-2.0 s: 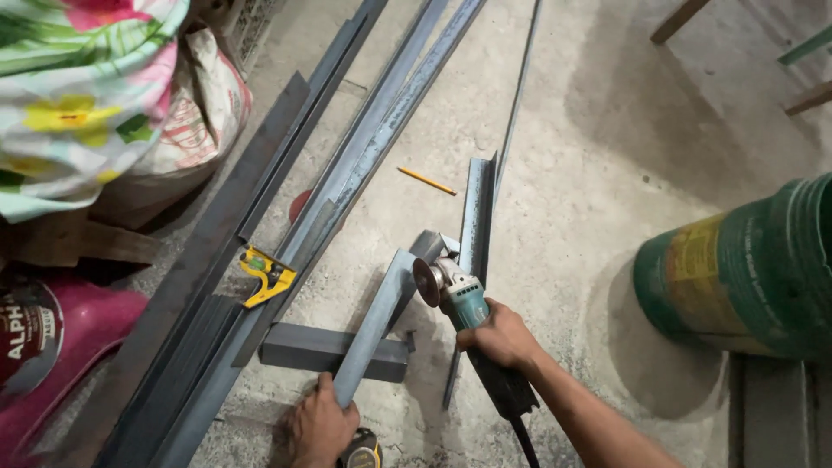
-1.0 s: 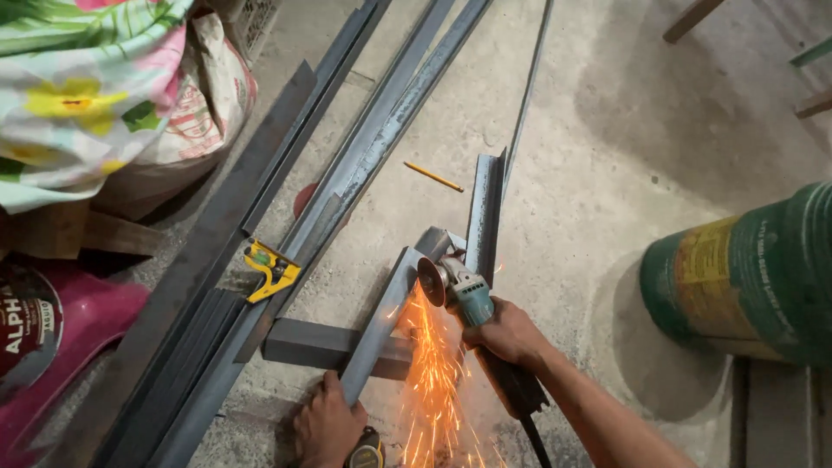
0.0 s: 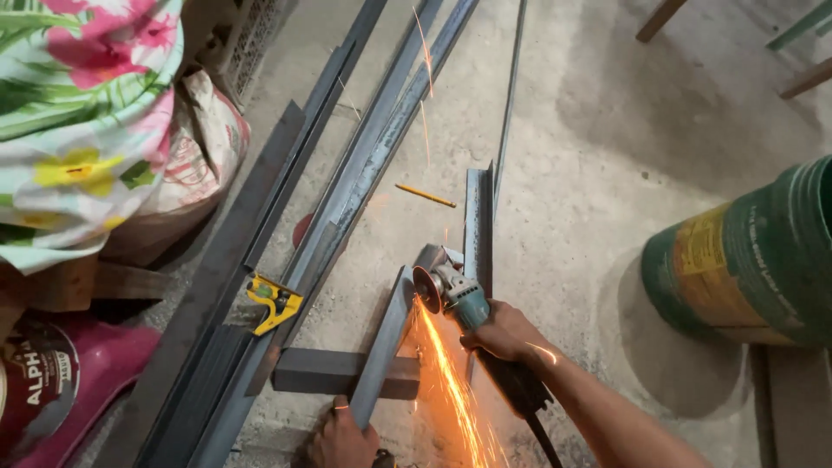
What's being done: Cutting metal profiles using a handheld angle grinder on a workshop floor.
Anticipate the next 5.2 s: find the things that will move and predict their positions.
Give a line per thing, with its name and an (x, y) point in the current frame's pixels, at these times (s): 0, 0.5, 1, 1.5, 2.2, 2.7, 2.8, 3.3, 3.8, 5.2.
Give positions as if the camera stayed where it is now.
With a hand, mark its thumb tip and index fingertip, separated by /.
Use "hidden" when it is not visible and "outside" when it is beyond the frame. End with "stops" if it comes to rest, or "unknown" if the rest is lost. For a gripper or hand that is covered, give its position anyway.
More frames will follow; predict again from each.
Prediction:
teal angle grinder: (476, 321) (473, 313) (476, 313) (471, 307) (468, 301) (464, 294) (469, 296) (519, 332) (527, 338) (487, 332)
left hand: (367, 429)/(341, 402) (369, 432)/(351, 422) (366, 429)/(345, 410) (368, 428)/(347, 413) (365, 428)/(347, 415) (371, 430)/(347, 416) (376, 424)/(351, 417) (521, 429)/(481, 407) (522, 424)/(496, 418) (372, 414)/(351, 407)
right hand: (467, 345)/(474, 322) (467, 341)/(470, 326) (465, 334)/(472, 322) (462, 334)/(469, 319) (456, 326)/(463, 313) (452, 318)/(457, 299) (456, 319)/(463, 305) (503, 340)/(512, 326) (516, 353)/(524, 338) (475, 351)/(482, 326)

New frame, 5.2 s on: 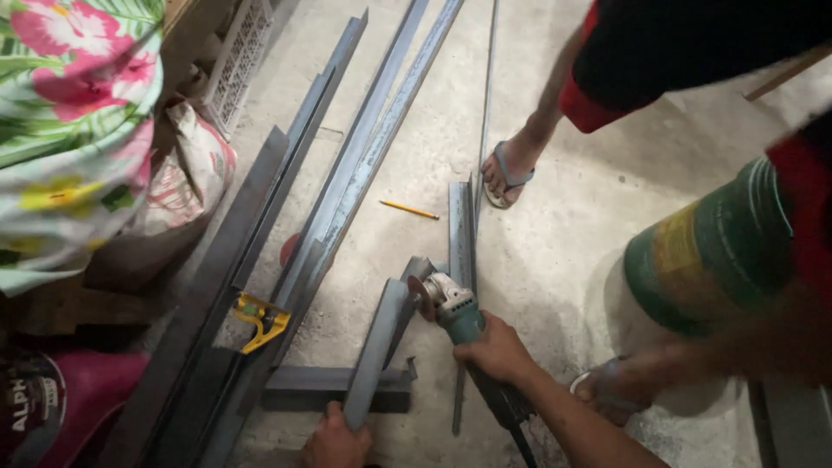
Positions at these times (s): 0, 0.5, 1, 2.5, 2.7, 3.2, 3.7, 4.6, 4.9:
teal angle grinder: (469, 335) (465, 336) (462, 335) (454, 318) (452, 315) (453, 315) (459, 322) (455, 312) (453, 311)
right hand: (457, 354)/(465, 330) (454, 359)/(458, 335) (453, 358)/(457, 333) (445, 343)/(449, 335) (443, 338)/(450, 333) (441, 333)/(453, 337) (450, 347)/(462, 343) (439, 333)/(450, 330) (439, 330)/(447, 341)

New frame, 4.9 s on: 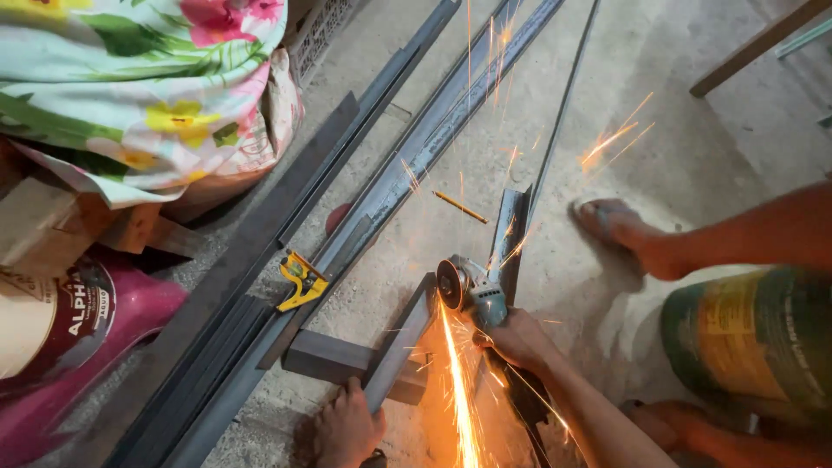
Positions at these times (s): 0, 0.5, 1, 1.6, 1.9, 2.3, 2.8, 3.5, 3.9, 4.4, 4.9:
teal angle grinder: (497, 321) (494, 316) (491, 308) (495, 325) (499, 333) (496, 328) (498, 326) (495, 305) (500, 329) (501, 341) (500, 344)
right hand: (479, 337)/(483, 350) (476, 334)/(485, 332) (476, 331)/(477, 323) (481, 348)/(493, 343) (485, 354)/(492, 356) (479, 349)/(488, 344) (485, 350)/(493, 346) (474, 324)/(477, 328) (487, 354)/(493, 353) (486, 361)/(490, 354) (482, 357)/(490, 360)

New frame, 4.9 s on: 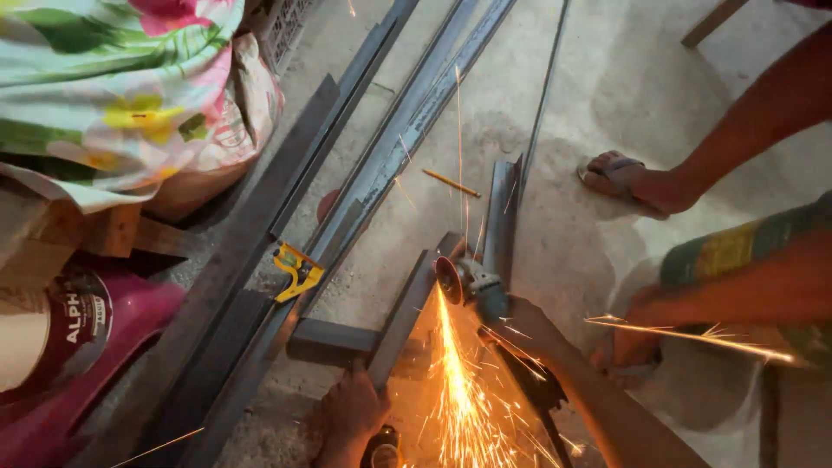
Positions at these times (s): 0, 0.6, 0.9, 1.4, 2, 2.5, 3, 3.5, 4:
teal angle grinder: (498, 313) (497, 308) (496, 311) (496, 306) (497, 306) (497, 308) (494, 295) stops

